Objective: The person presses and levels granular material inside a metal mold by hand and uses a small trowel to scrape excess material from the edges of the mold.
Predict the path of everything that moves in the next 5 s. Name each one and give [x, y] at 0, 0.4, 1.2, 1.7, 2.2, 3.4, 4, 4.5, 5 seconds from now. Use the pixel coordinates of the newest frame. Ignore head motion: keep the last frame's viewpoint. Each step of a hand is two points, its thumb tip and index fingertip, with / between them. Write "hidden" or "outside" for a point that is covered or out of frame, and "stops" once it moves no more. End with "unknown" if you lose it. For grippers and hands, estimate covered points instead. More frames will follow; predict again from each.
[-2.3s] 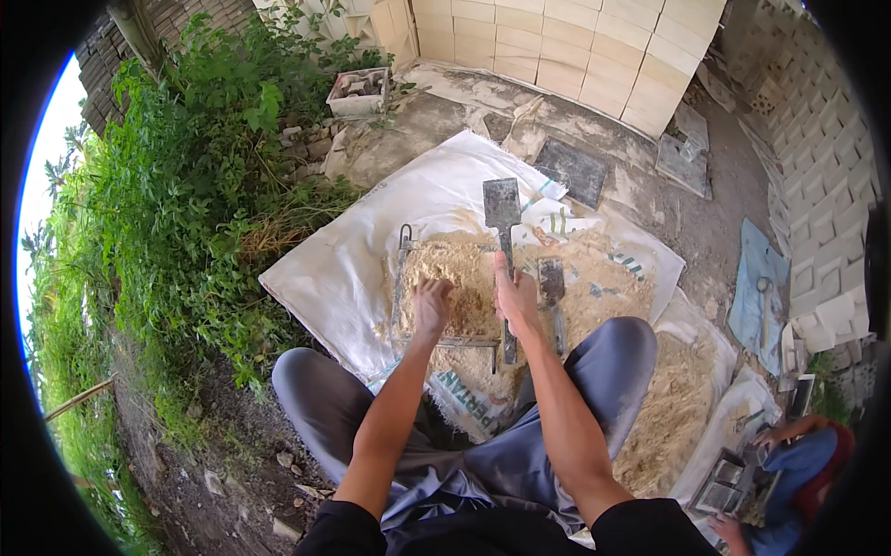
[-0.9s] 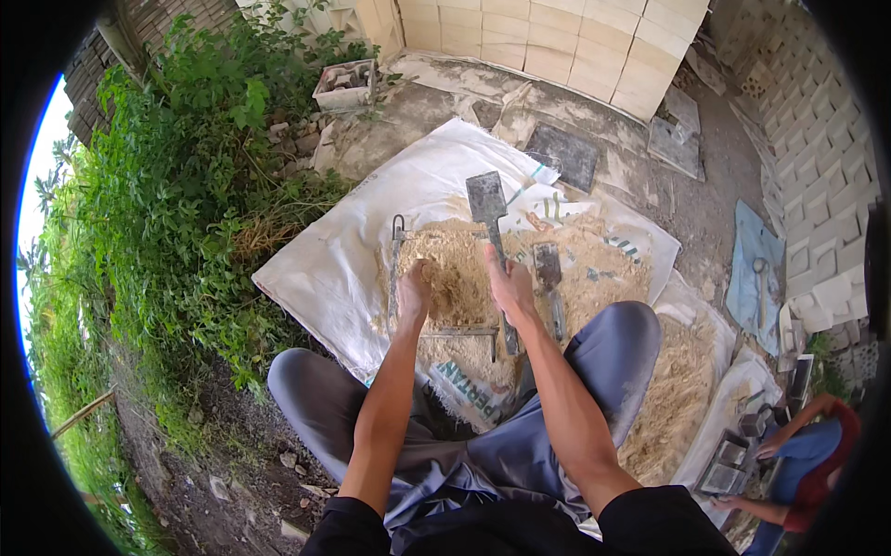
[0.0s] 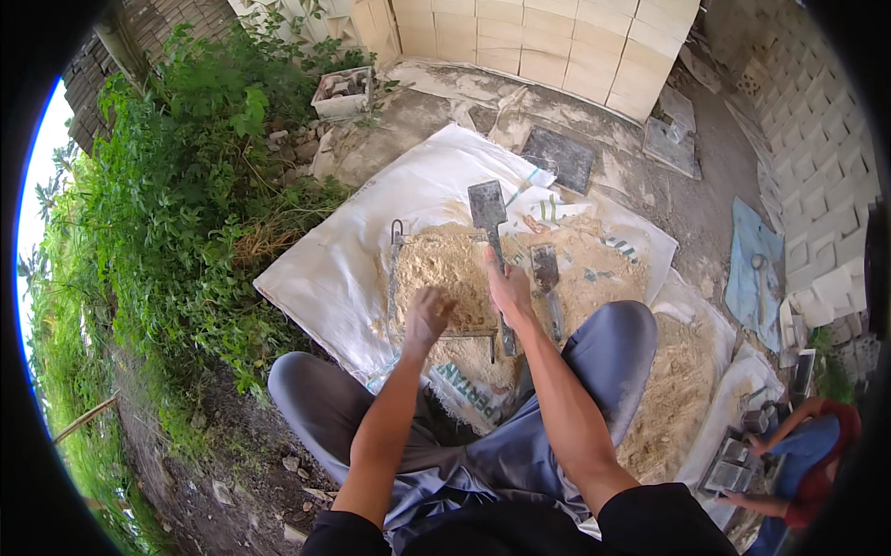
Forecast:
flat metal paddle trowel: [493, 234] [498, 232] [511, 240] [506, 236] [506, 283] [491, 325] stops
left hand: [454, 302]/[446, 296] [462, 298]/[444, 272] [487, 290]/[479, 264] [461, 299]/[452, 274] stops
right hand: [490, 250]/[492, 282] [496, 248]/[497, 279] [510, 252]/[509, 287] [507, 266]/[508, 291] [502, 318]/[505, 325] [483, 346]/[491, 349] [481, 342]/[488, 347] [484, 340]/[491, 347] [482, 346]/[487, 355]

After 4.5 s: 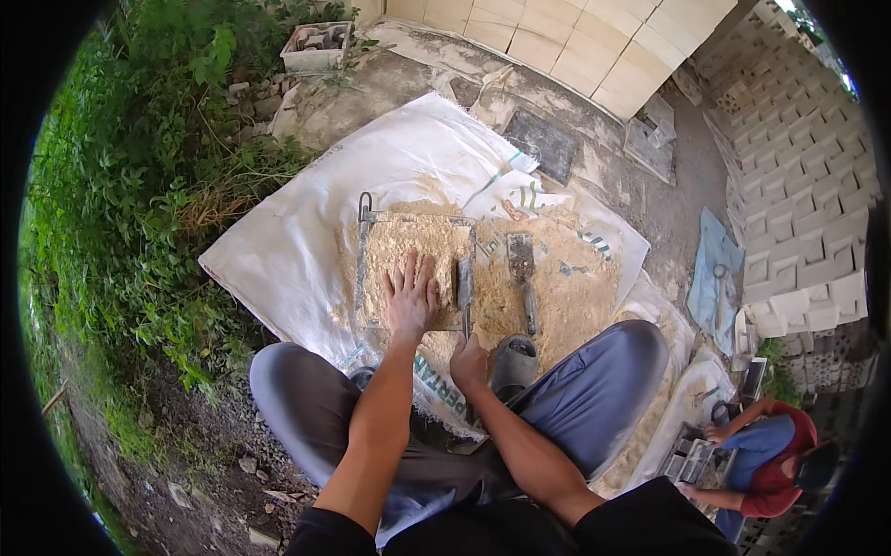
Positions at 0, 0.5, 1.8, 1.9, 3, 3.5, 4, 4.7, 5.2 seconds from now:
flat metal paddle trowel: [465, 309] [461, 314] [486, 268] [479, 295] [467, 303] [475, 294] [474, 255] [463, 275] [463, 269]
right hand: [459, 332]/[465, 339] [456, 339]/[460, 347] [467, 305]/[468, 316] [466, 319]/[469, 325] [461, 326]/[465, 332] [462, 318]/[463, 325] [463, 291]/[463, 308] stops

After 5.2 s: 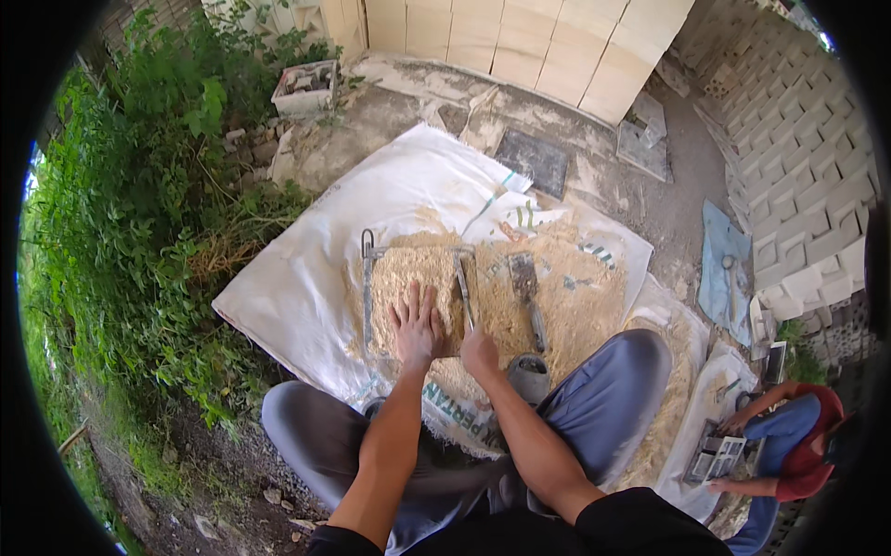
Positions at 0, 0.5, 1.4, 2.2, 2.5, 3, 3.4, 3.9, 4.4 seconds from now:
flat metal paddle trowel: [465, 297] [467, 314] [486, 302] [467, 342] [482, 299] [489, 292] [473, 320] [469, 326] [469, 331]
right hand: [471, 323]/[475, 334] [469, 338]/[474, 347] [471, 338]/[473, 348] [466, 364]/[470, 374] [468, 335]/[470, 345] [474, 331]/[474, 342] [470, 350]/[471, 364] stops

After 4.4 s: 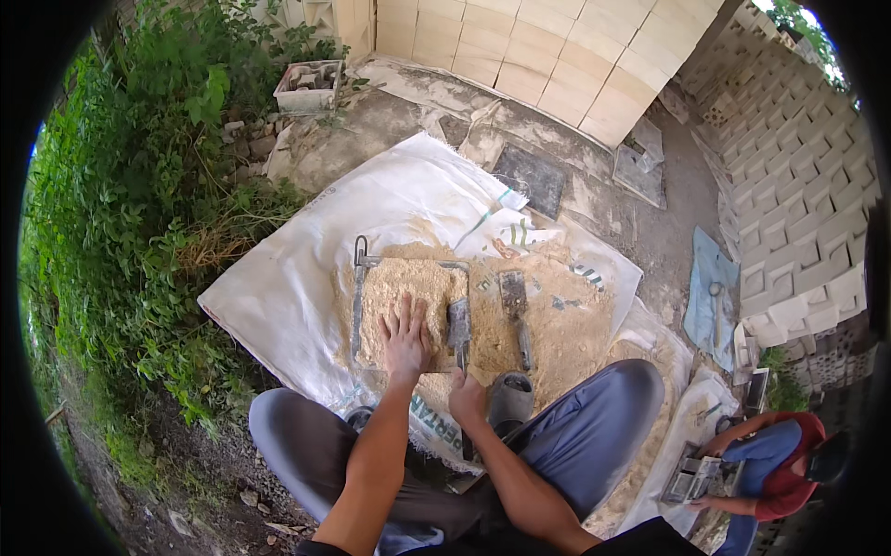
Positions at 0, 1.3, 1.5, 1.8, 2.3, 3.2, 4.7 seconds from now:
flat metal paddle trowel: [461, 345] [473, 325] [473, 333] [469, 334] [470, 331] [461, 346] [464, 338]
right hand: [458, 368]/[461, 382] [472, 350]/[477, 365] [474, 360]/[479, 374] [464, 370]/[469, 378] [463, 363]/[464, 375] [459, 375]/[462, 382] [461, 364]/[460, 378]

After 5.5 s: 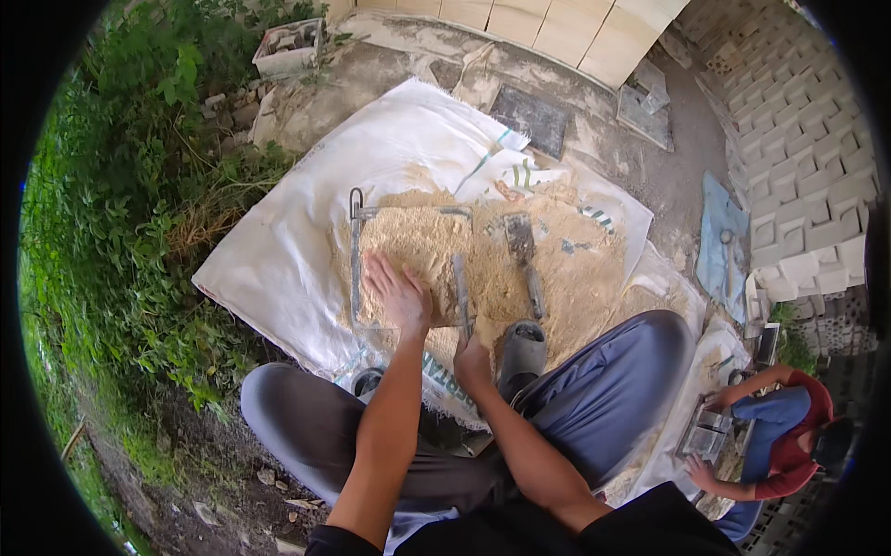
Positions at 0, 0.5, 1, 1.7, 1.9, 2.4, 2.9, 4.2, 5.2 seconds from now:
flat metal paddle trowel: [462, 303] [460, 304] [459, 304] [460, 285] [466, 297] [461, 300] [460, 300] [511, 215] [513, 220]
left hand: [408, 271]/[387, 252] [395, 270]/[369, 255] [403, 274]/[383, 255] [424, 289]/[411, 263] [411, 279]/[391, 259] [401, 276]/[381, 257] [396, 275]/[372, 258] [420, 264]/[386, 261] [397, 327]/[402, 328]
right hand: [462, 326]/[463, 339] [460, 327]/[463, 336] [462, 333]/[466, 350] [458, 314]/[458, 331] [466, 321]/[469, 334] [463, 327]/[466, 344] [465, 325]/[467, 344] [517, 236]/[523, 239] [402, 219]/[413, 231]

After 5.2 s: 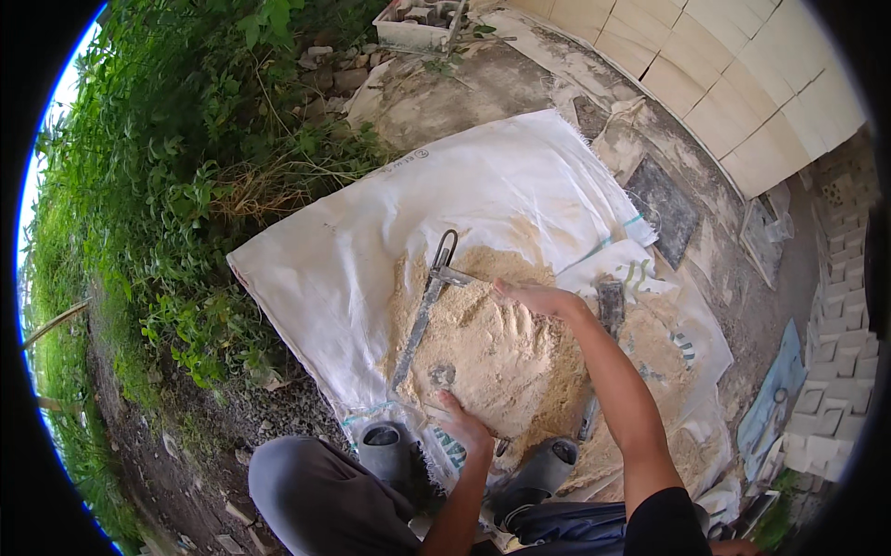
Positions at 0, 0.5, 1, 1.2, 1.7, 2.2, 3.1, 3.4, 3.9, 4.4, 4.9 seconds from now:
flat metal paddle trowel: [610, 313] [610, 313] [610, 313] [610, 313] [610, 313] [596, 332] [617, 307] [555, 337] [564, 336] [546, 311] [542, 285]
left hand: [438, 395]/[443, 389] [428, 400]/[437, 383] [425, 393]/[430, 378] [419, 374]/[419, 364] [418, 349]/[403, 342] [547, 376]/[547, 337] [495, 321]/[474, 285] [471, 326]/[444, 293] stops

